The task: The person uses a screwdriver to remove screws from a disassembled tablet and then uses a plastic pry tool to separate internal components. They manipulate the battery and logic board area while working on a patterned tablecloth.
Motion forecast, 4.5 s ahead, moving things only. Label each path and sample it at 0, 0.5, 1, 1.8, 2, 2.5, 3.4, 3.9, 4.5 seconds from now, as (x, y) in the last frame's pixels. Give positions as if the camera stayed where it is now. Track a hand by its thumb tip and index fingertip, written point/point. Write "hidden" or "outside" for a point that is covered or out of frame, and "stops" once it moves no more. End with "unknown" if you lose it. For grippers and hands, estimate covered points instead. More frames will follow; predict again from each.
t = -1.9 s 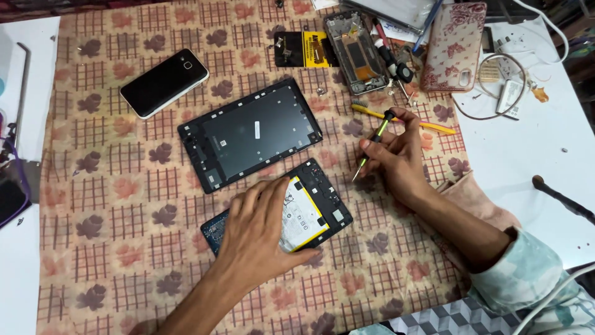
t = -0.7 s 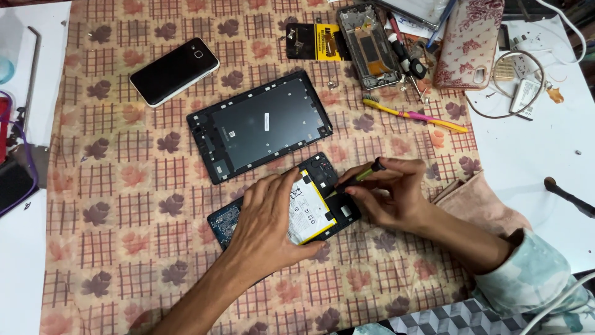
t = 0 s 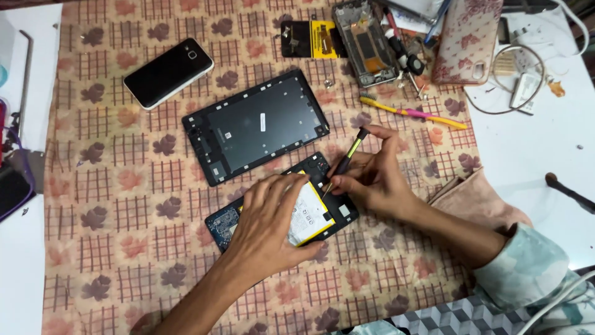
black and green precision screwdriver: (344, 162) (350, 163) (350, 186) (355, 179) (352, 219) (355, 201) (353, 176) (349, 183) (350, 167)
left hand: (315, 252)/(300, 178) (315, 251)/(313, 192) (317, 250)/(307, 190) (315, 248)/(313, 197) (313, 248)/(313, 196) (317, 247)/(314, 194) (319, 253)/(310, 191) (320, 251)/(294, 176) (318, 250)/(292, 175)
right hand: (340, 181)/(363, 139) (347, 172)/(370, 134) (335, 204)/(342, 178) (347, 192)/(380, 165) (362, 226)/(351, 209) (347, 208)/(365, 185) (344, 187)/(372, 149) (344, 199)/(341, 185) (346, 175)/(377, 155)

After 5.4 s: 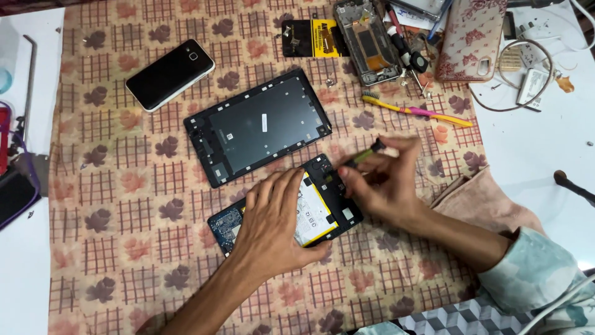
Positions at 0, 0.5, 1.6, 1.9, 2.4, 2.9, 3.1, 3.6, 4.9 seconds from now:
black and green precision screwdriver: (355, 161) (351, 188) (359, 189) (355, 193) (351, 166) (365, 145) (363, 150) (384, 165) (386, 149)
opened tablet body with white and yellow battery: (284, 215) (282, 213) (284, 212) (283, 212) (284, 213) (285, 208) (284, 212) (284, 212) (260, 247)
left hand: (323, 250)/(295, 171) (321, 251)/(295, 171) (323, 246)/(297, 170) (322, 245)/(296, 169) (325, 246)/(297, 171) (329, 245)/(317, 194) (326, 238)/(305, 174) (246, 175)/(236, 155) (255, 282)/(230, 255)
right hand: (346, 169)/(377, 140) (345, 194)/(379, 176) (351, 198)/(386, 173) (346, 210)/(346, 191) (341, 179)/(372, 142) (363, 144)/(389, 120) (361, 150)/(385, 123) (383, 156)/(374, 118) (381, 148)/(375, 134)

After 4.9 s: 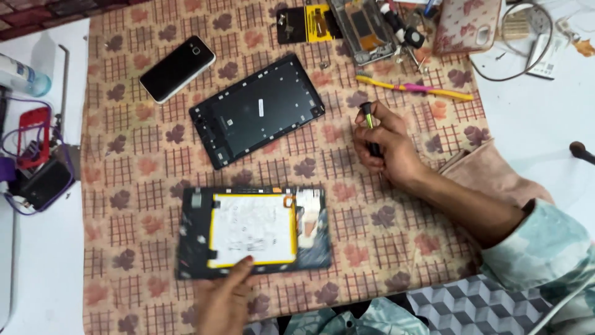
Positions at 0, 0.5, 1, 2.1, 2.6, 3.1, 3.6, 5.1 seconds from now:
black and green precision screwdriver: (373, 138) (350, 140) (313, 128) (305, 138) (304, 142) (293, 156) (295, 142) (292, 142)
opened tablet body with white and yellow battery: (254, 231) (277, 223) (273, 208) stops
left hand: (246, 261)/(225, 236) (250, 265)/(296, 259) (289, 210)/(280, 193) (312, 194)/(281, 165) (312, 194)/(281, 167) (311, 192)/(279, 166) (310, 192)/(280, 167) (312, 197)/(287, 162)
right hand: (368, 136)/(363, 123) (351, 142)/(378, 85) (306, 137)/(322, 90) (300, 154)/(313, 118) (300, 155)/(311, 124) (294, 170)/(286, 153) (294, 162)/(293, 116) (292, 161)/(276, 119)

